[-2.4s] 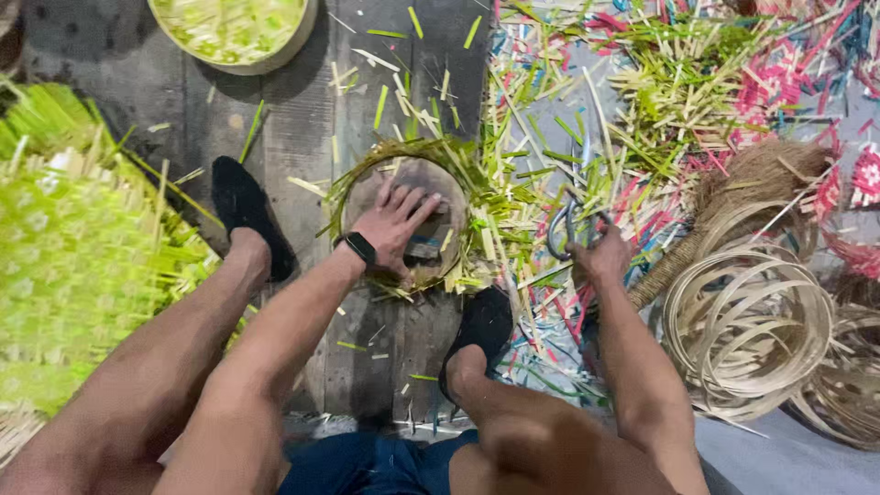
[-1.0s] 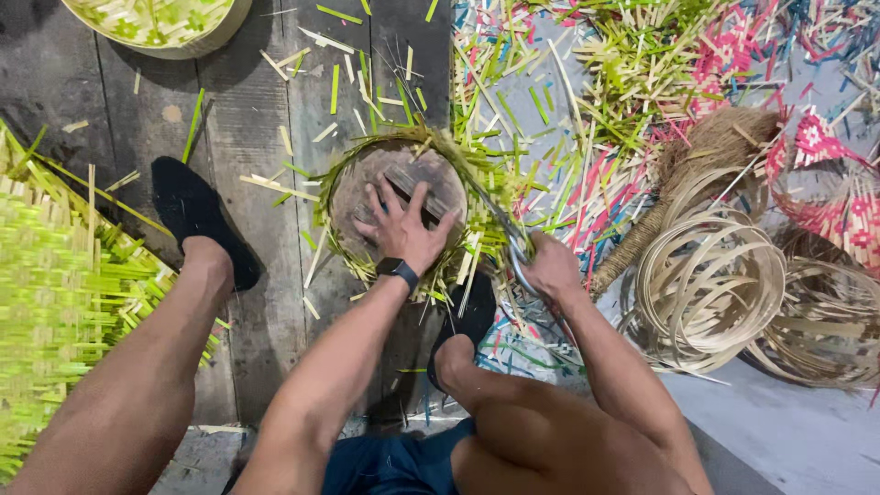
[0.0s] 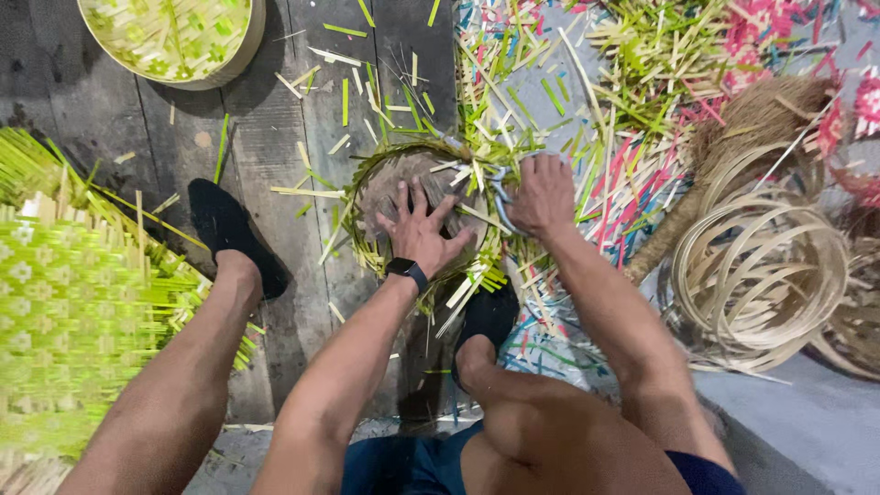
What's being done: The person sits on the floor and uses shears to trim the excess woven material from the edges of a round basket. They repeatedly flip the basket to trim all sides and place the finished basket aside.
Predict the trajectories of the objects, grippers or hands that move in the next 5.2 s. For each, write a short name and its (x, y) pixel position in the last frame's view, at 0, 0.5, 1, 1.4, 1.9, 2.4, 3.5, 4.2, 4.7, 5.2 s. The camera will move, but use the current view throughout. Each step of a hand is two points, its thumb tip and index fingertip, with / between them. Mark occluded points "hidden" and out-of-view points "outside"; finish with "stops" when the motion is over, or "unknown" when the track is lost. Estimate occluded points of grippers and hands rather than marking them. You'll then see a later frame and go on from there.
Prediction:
large metal shears: (498, 176) (496, 180) (512, 187) (504, 193) (508, 188) (493, 197) (489, 192) (485, 193) (485, 190) (501, 198)
round green woven basket: (419, 213) (420, 219) (421, 227) (420, 231) (417, 237) (412, 235) stops
round wooden mold disc: (419, 214) (422, 219) (423, 227) (422, 231) (418, 237) (413, 236) stops
left hand: (469, 237)/(454, 203) (457, 260)/(457, 221) (436, 272)/(453, 247) (427, 274)/(446, 262) (423, 275)/(436, 275) (429, 284)/(441, 253) (421, 280)/(423, 209) (446, 248)/(404, 196) (439, 263)/(427, 198) (421, 278)/(444, 214)
right hand: (513, 190)/(533, 175) (516, 184)/(529, 170) (534, 190)/(539, 176) (509, 186)/(527, 171) (534, 196)/(546, 171) (513, 203)/(528, 191) (516, 194)/(524, 180) (495, 197)/(511, 176) (512, 191)/(523, 178) (514, 189)/(526, 174)

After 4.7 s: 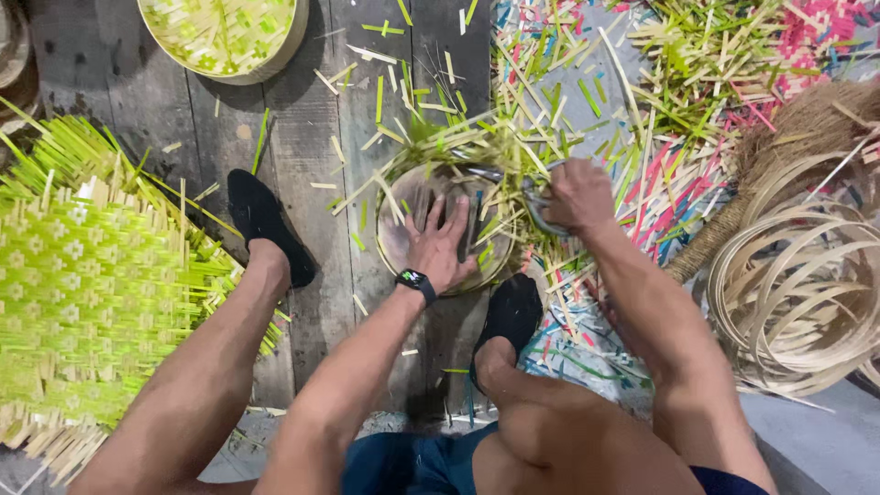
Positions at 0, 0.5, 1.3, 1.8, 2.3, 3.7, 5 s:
large metal shears: (523, 190) (539, 199) (505, 181) (501, 177) (639, 141) (628, 150) (628, 150)
round green woven basket: (444, 227) (445, 227) (452, 233) (444, 237) (439, 240) (450, 245) (458, 223)
round wooden mold disc: (444, 227) (445, 227) (452, 233) (444, 237) (439, 240) (450, 247) (458, 224)
left hand: (471, 261)/(463, 196) (453, 275)/(479, 212) (444, 271)/(485, 233) (445, 270)/(483, 255) (449, 277)/(477, 262) (464, 201)/(449, 171) (415, 261)/(415, 271)
right hand: (551, 192)/(563, 179) (553, 190)/(566, 176) (536, 180)/(545, 166) (536, 203)/(549, 171) (614, 177)/(656, 168) (501, 207)/(502, 193) (513, 249)/(515, 257)

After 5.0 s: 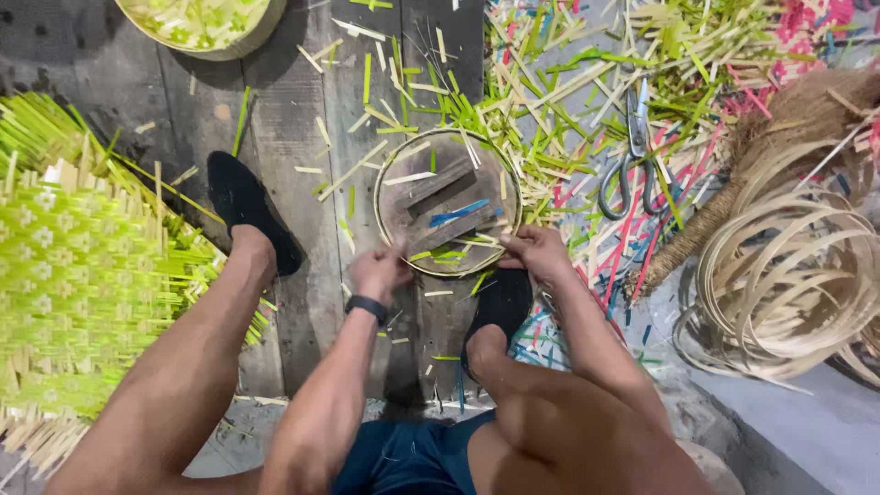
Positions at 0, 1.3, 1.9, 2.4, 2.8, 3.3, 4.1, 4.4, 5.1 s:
round green woven basket: (447, 202) (487, 185) (412, 184) (415, 190) (416, 191) (408, 183) outside outside outside
round wooden mold disc: (447, 203) (502, 199) (595, 208) (597, 206) (597, 206) (597, 206) (597, 206) (597, 206) (496, 176)
left hand: (403, 241)/(402, 252) (458, 225)/(441, 186) (344, 214)/(354, 215) (351, 190)/(345, 179) (351, 180)/(348, 176) (394, 271)/(392, 228) (227, 37)/(234, 23) (234, 42)/(244, 26) (410, 172)/(408, 157)
right hand: (503, 230)/(505, 238) (492, 209)/(484, 198) (574, 220)/(647, 193) (481, 224)/(489, 200) (481, 223)/(489, 200) (490, 234)/(493, 219) (476, 255)/(473, 238) (504, 242)/(515, 222) (559, 203)/(535, 173)

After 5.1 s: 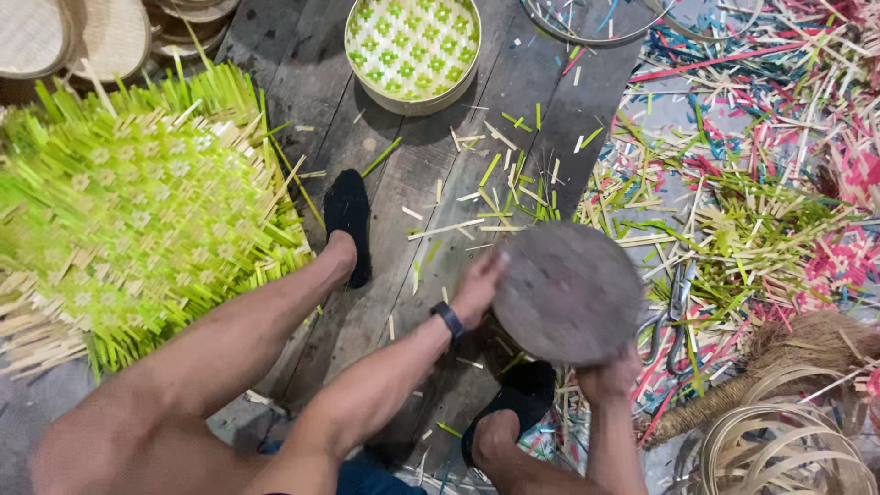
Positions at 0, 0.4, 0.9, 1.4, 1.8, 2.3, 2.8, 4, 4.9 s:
round wooden mold disc: (567, 293) (518, 278) (514, 285) (512, 272) (516, 274) (516, 274) hidden hidden hidden
green woven bamboo mat: (154, 213) (154, 213) (158, 215) (147, 180) (171, 193) (217, 83) (519, 264) (533, 258) (541, 277)
left hand: (506, 259)/(500, 247) (395, 238)/(402, 220) (275, 271)/(271, 248) (176, 226)/(171, 226) (178, 248)/(187, 259) (108, 96)/(113, 82) (453, 277)/(452, 264) (493, 336)/(538, 301) (581, 336)/(593, 276)
right hand: (624, 338)/(605, 306) (572, 317)/(556, 326) (637, 347)/(643, 350) (541, 322)/(537, 323) (551, 347)/(550, 338) (555, 337)/(549, 335) (580, 315)/(583, 321) (693, 353)/(699, 354) outside

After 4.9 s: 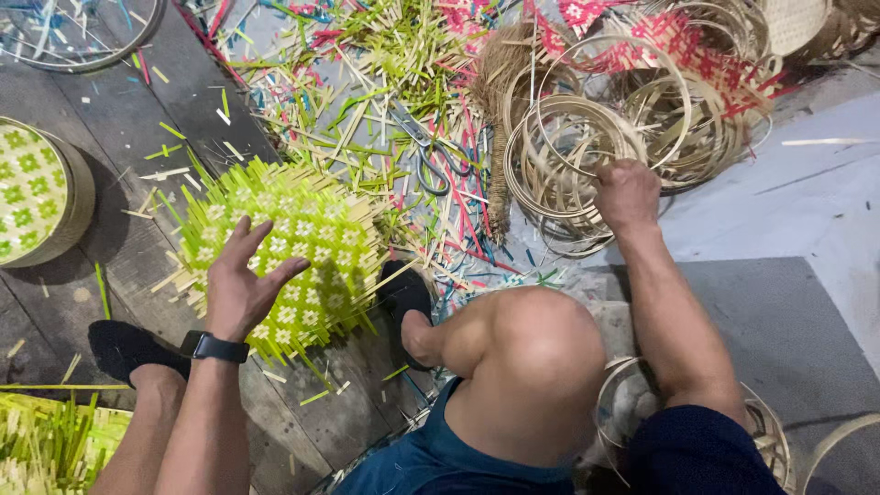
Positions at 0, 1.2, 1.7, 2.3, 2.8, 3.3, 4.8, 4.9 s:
thin bamboo hoop: (612, 107) (302, 298) (319, 339) (248, 267) (236, 255) (239, 230) (280, 246) (280, 248)
left hand: (305, 265)/(265, 222) (183, 263)/(204, 255) (109, 237)/(201, 292) (91, 249)/(115, 280) (89, 254)/(97, 282) (91, 265)/(118, 288) (217, 283)/(207, 284) (217, 285)/(208, 285)
right hand: (594, 178)/(594, 171) (215, 233)/(210, 210) (206, 296)/(189, 299) (307, 153)/(303, 185) (318, 140)/(348, 187) (340, 140)/(353, 179) (341, 215)/(341, 207) (340, 214)/(341, 206)

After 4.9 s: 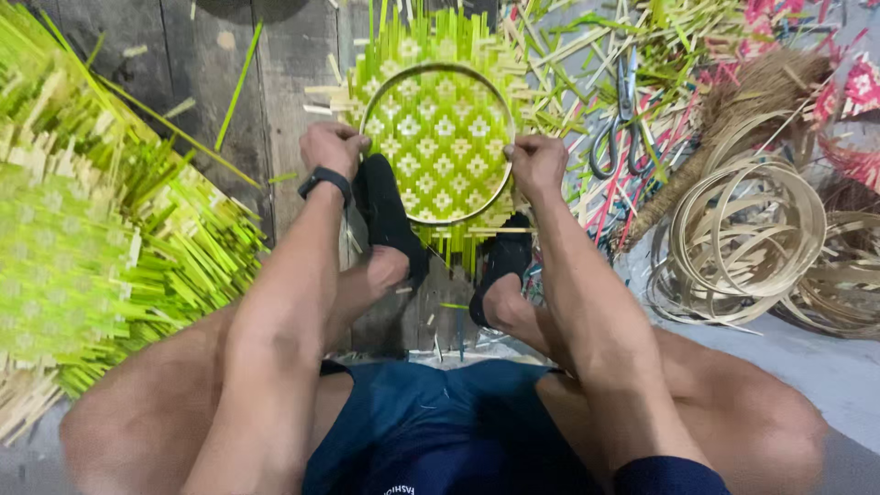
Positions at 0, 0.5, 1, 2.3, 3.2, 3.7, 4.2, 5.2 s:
green woven bamboo mat: (437, 138) (437, 138) (438, 145) (433, 139) (423, 150) (419, 157) (419, 176) (414, 177)
thin bamboo hoop: (437, 143) (432, 146) (438, 171) (435, 153) (420, 155) (421, 162) (422, 177) (416, 173)
left hand: (363, 140)/(355, 135) (357, 145)/(347, 141) (411, 113)/(403, 94) (423, 66)/(420, 59) (409, 67)/(395, 86) (413, 71)/(408, 77) (375, 118)/(365, 108) (345, 94)/(360, 128)
right hand: (511, 147)/(516, 140) (509, 153)/(516, 149) (425, 254)/(405, 176) (392, 204)/(390, 167) (455, 67)/(466, 58) (453, 75)/(464, 84) (366, 89)/(388, 94) (364, 81)/(384, 91)

